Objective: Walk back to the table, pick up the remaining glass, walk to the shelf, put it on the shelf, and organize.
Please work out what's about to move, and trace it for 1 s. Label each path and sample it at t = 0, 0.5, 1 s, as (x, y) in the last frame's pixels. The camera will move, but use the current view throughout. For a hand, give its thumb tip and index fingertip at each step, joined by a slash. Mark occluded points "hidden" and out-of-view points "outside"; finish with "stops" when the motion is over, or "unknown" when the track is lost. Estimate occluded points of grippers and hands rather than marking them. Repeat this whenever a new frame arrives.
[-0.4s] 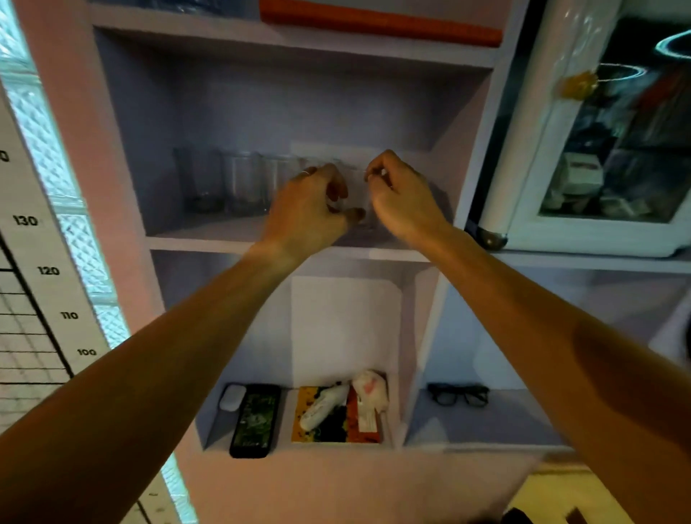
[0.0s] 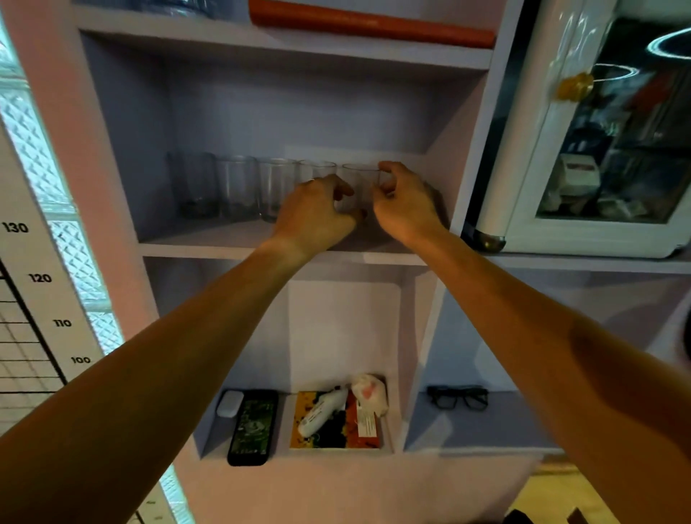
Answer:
clear drinking glass: (361, 192) (361, 193) (324, 191)
left hand: (364, 210)/(351, 187) (304, 201)/(292, 167) (285, 208)/(264, 154)
right hand: (375, 185)/(379, 160) (349, 195)/(356, 153) (314, 207)/(320, 157)

